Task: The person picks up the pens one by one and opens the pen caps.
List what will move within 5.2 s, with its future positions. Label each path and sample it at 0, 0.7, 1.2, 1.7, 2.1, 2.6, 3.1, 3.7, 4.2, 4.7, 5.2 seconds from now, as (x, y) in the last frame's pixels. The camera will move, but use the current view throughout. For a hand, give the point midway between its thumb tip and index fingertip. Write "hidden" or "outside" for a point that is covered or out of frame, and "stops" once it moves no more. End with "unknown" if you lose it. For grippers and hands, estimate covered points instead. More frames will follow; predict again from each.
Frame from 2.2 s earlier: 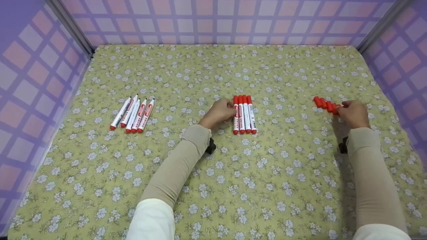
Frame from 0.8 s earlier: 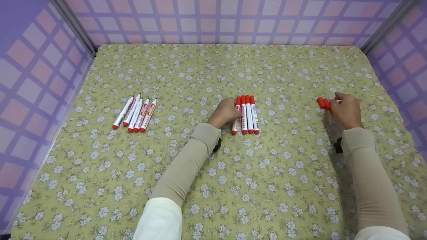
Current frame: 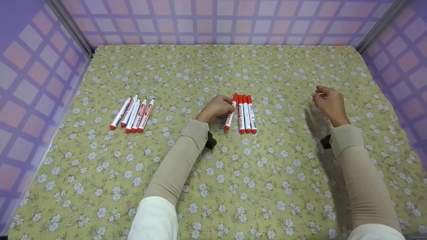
white marker pen with red end: (230, 116) (222, 110) (226, 100) (231, 101) (231, 105) (232, 109) stops
red pen cap: (236, 97) (240, 94) (240, 94) (246, 99) (244, 105) (241, 108) (240, 110) hidden hidden hidden hidden
left hand: (232, 104) (231, 96) (232, 96) (236, 99) (236, 104) (235, 107) (236, 109) (235, 112) stops
right hand: (311, 87) (286, 85) (265, 87) (250, 94) (241, 103) (236, 109) (237, 110) (236, 111) (236, 110) stops

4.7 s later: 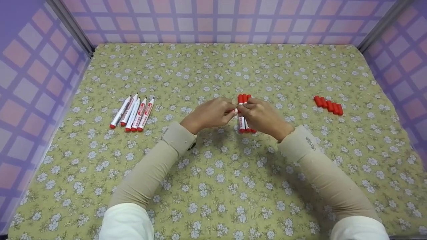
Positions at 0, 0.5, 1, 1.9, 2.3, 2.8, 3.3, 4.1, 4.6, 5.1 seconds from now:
white marker pen with red end: (234, 111) (232, 109) (226, 108) (198, 101) (182, 100) (162, 108) (153, 110) (153, 108) (154, 108) (155, 104)
left hand: (233, 113) (232, 111) (226, 109) (199, 98) (184, 98) (165, 99) (152, 106) (150, 109) (150, 109) (153, 103)

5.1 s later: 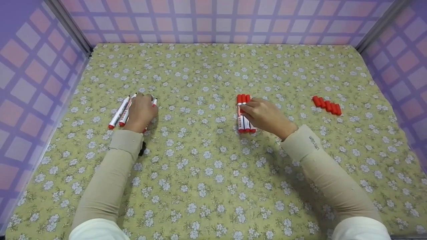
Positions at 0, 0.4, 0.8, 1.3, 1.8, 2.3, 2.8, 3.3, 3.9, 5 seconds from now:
white marker pen with red end: (154, 104) (152, 109) (150, 115) stops
red pen cap: hidden (248, 101) (260, 97) (277, 94) (295, 92) (305, 95) (310, 100) (311, 103) (311, 103) hidden
left hand: (151, 103) (161, 98) (176, 102) (197, 109) (211, 114) (223, 119) (229, 123) (232, 124) (232, 123) (236, 113)
right hand: (238, 109) (246, 103) (256, 97) (271, 93) (288, 90) (300, 93) (306, 100) (308, 105) (308, 100) (297, 101)

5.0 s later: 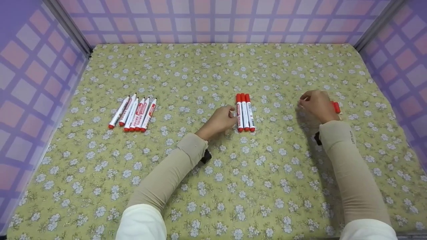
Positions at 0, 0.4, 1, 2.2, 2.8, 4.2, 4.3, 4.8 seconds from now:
white marker pen with red end: (240, 117) (240, 117) (240, 116) (236, 115) (234, 113) (233, 107) stops
red pen cap: (238, 97) (238, 97) (238, 98) (238, 97) (238, 95) (247, 105) (247, 106) (244, 109)
right hand: (296, 100) (291, 100) (288, 100) (286, 101) (283, 101) (246, 105) (243, 107) (237, 111)

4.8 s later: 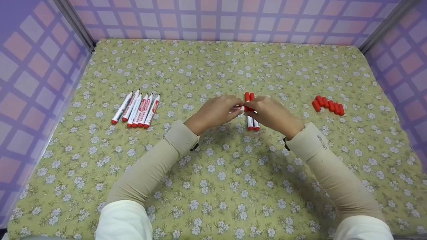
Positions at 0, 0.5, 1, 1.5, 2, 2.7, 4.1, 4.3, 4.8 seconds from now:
white marker pen with red end: (238, 108) (237, 109) (237, 110) (235, 109) (229, 107) (211, 99) (172, 107) (168, 109) (161, 111)
left hand: (241, 108) (238, 108) (238, 109) (236, 109) (228, 107) (212, 97) (175, 95) (170, 97) (162, 99)

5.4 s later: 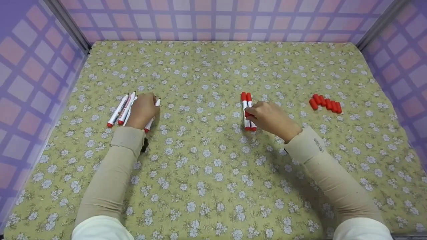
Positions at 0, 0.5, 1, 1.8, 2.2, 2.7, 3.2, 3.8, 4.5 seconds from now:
red pen cap: (248, 114) (248, 112) (256, 106) (278, 96) (290, 96) (301, 100) (304, 103) stops
left hand: (153, 105) (153, 104) (162, 97) (198, 104) (215, 110) (229, 112) (237, 109) (240, 109) (243, 107)
right hand: (244, 115) (244, 111) (251, 105) (273, 97) (285, 96) (295, 100) (300, 102) (303, 103) (305, 99)

